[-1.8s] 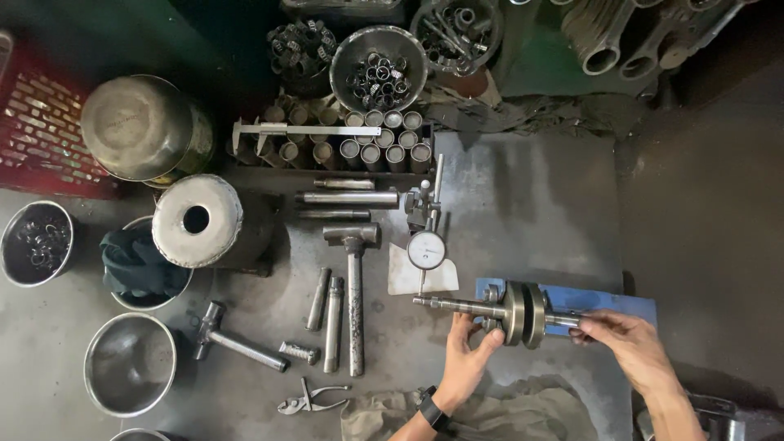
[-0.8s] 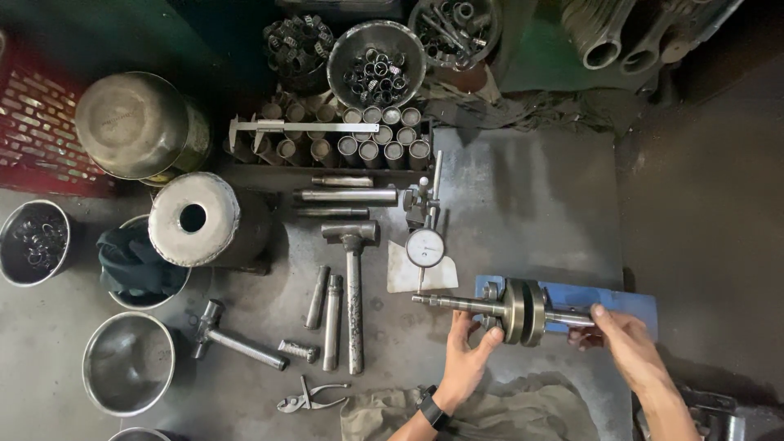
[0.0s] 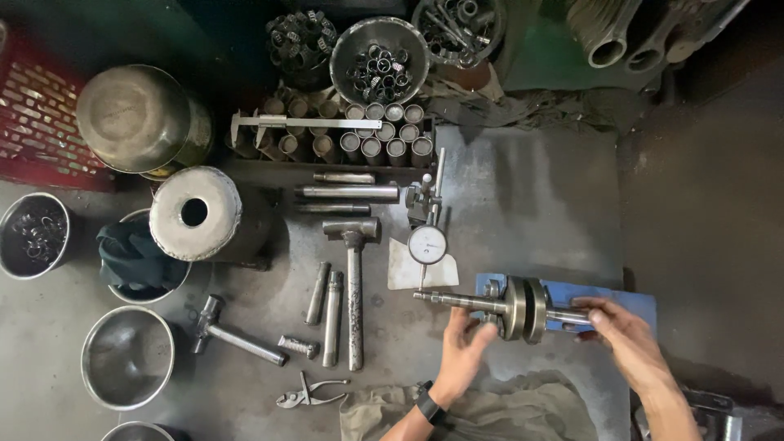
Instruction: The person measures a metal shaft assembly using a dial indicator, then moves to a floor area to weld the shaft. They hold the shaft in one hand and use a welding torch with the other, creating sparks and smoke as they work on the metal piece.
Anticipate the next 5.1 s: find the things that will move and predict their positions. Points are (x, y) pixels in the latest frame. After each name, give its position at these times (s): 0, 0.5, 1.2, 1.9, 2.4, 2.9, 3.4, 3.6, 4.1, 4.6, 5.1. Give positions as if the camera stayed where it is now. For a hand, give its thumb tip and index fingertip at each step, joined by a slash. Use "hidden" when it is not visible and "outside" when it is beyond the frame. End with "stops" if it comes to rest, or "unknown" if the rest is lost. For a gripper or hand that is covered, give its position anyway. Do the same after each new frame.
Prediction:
left hand: (488, 327)/(482, 301) (420, 242)/(407, 203) (413, 230)/(411, 185) (414, 227)/(409, 184) (414, 229)/(404, 185) (473, 324)/(463, 298) (499, 327)/(486, 293) (499, 325)/(486, 291) (495, 321)/(486, 289) (495, 319)/(488, 287) (490, 320)/(481, 288)
right hand: (587, 316)/(577, 309) (584, 329)/(582, 318) (625, 305)/(596, 308) (600, 322)/(593, 316) (609, 302)/(591, 321) (587, 315)/(580, 313) (583, 318)/(578, 321) (578, 325)/(578, 314) (582, 311)/(574, 321) (580, 314)/(572, 304) (577, 314)/(570, 317)

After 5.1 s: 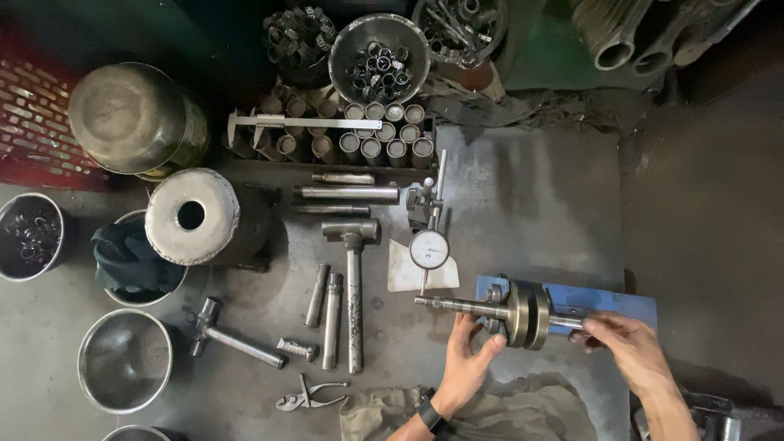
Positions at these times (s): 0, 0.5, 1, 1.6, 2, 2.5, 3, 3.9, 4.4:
steel crankshaft with connecting rod: (524, 314) (524, 314) (517, 315) (554, 384) (635, 365) outside (706, 401) (479, 344) (470, 332)
left hand: (501, 337)/(489, 302) (485, 325)/(476, 296) (469, 308)/(473, 304) (570, 331)/(586, 349) (677, 410)/(676, 349) (516, 369)/(509, 331) (496, 368)/(495, 347) (418, 335)/(426, 313) (417, 326)/(427, 318)
right hand: (588, 323)/(581, 326) (591, 321)/(579, 312) (585, 335)/(577, 331) (584, 407)/(575, 338) (611, 388)/(652, 374) outside (669, 409)/(735, 392) (540, 383)/(541, 350) (520, 357)/(518, 330)

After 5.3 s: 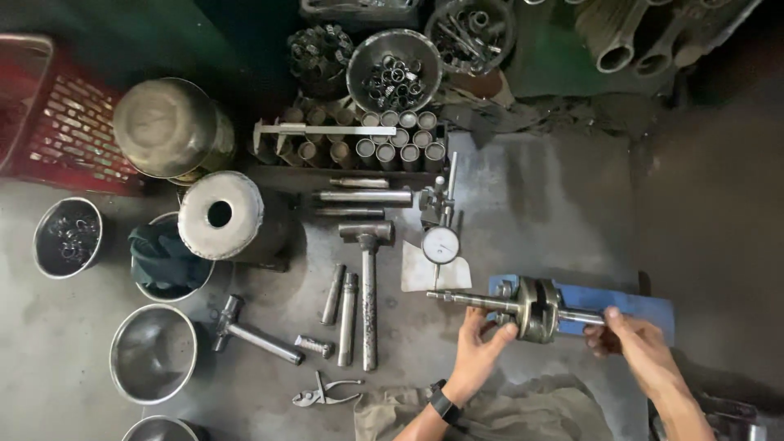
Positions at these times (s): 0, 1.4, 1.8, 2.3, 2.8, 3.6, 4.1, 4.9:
steel crankshaft with connecting rod: (535, 309) (514, 314) (513, 321) stops
left hand: (513, 327)/(501, 295) (495, 329)/(482, 299) (495, 337)/(485, 309) stops
right hand: (617, 308)/(596, 330) (595, 311)/(570, 331) (574, 326)/(564, 336) (573, 328)/(561, 329) (565, 338)/(562, 326) (560, 332)/(556, 328) (567, 323)/(557, 332) (571, 324)/(556, 335)

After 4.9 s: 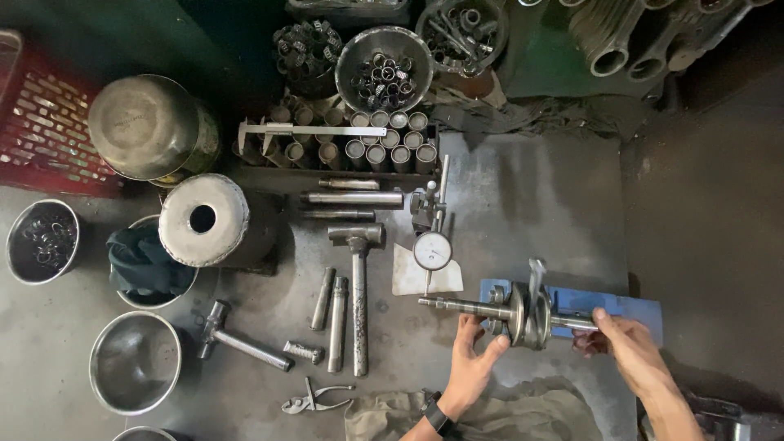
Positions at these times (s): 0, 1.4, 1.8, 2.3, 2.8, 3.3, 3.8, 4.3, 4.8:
steel crankshaft with connecting rod: (527, 315) (528, 305) (532, 306) (534, 306) (535, 305) (537, 297) (536, 289) (525, 299) (547, 299)
left hand: (506, 339)/(493, 306) (505, 330)/(492, 299) (506, 331)/(493, 299) (508, 330)/(495, 301) (509, 330)/(497, 301) (480, 310)/(493, 296) (472, 300)/(484, 288) (481, 295)/(489, 285) (474, 294)/(479, 285)
right hand: (596, 315)/(581, 327) (588, 320)/(583, 313) (600, 307)/(588, 317) (607, 304)/(591, 313) (600, 315)/(592, 301) (603, 309)/(595, 300) (605, 303)/(597, 300) (564, 299)/(576, 264) (548, 318)/(555, 295)

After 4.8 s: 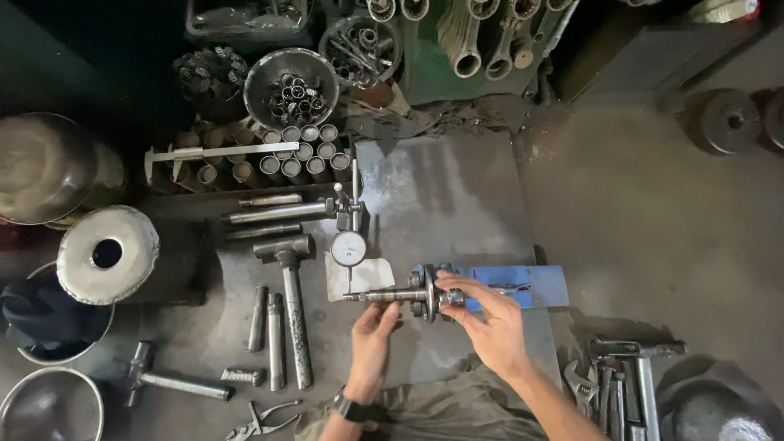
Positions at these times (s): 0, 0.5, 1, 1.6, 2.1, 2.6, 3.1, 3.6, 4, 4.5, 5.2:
steel crankshaft with connecting rod: (437, 293) (472, 332) (421, 301) (454, 274) (451, 274) (444, 278) (445, 285) (451, 289) (451, 291) (450, 292) (456, 291)
white sheet of paper: (359, 277) (359, 277) (359, 277) (359, 277) (359, 277) (359, 277) (359, 277) (359, 277) (378, 266) stops
left hand: (391, 309)/(396, 301) (326, 276)/(363, 269) (367, 282)/(413, 264) (406, 283)/(409, 267) (410, 284)/(415, 275) (404, 292)/(402, 275) (425, 305)/(418, 283) (334, 299)/(331, 289) (350, 291)/(348, 283) (423, 315)/(408, 287) (436, 310)/(426, 285)
right hand: (442, 310)/(443, 288) (483, 325)/(475, 308) (499, 358)/(491, 346) (515, 286)/(516, 265) (504, 282)/(503, 267) (500, 279)/(498, 255) (520, 271)/(520, 289) (525, 282)/(518, 277) (526, 279)/(522, 290) (530, 280)/(523, 294) (538, 282)/(530, 296)

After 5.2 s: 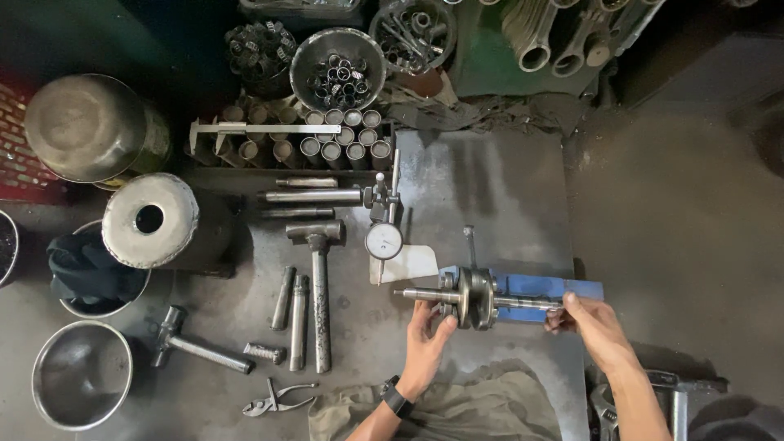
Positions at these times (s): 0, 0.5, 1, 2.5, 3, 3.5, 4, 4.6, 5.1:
steel crankshaft with connecting rod: (475, 298) (471, 299) (470, 294) (465, 298) (461, 315) (470, 311) (481, 309) (479, 313) (476, 316)
dial indicator on magnetic stand: (383, 223) (383, 223) (383, 223) (365, 226) (384, 231) (411, 221) stops
left hand: (454, 319)/(445, 289) (450, 318)/(440, 289) (451, 316)/(440, 287) (361, 222)/(351, 191) (368, 206)/(364, 187) (392, 222)/(383, 176) (396, 224)/(381, 179) stops
right hand: (563, 299)/(551, 311) (548, 310)/(544, 294) (549, 303)/(545, 294) (588, 274)/(556, 276) (605, 282)/(556, 284) (597, 273)/(557, 280) (594, 278)/(580, 298) (565, 293)/(558, 309) (558, 304)/(556, 315)

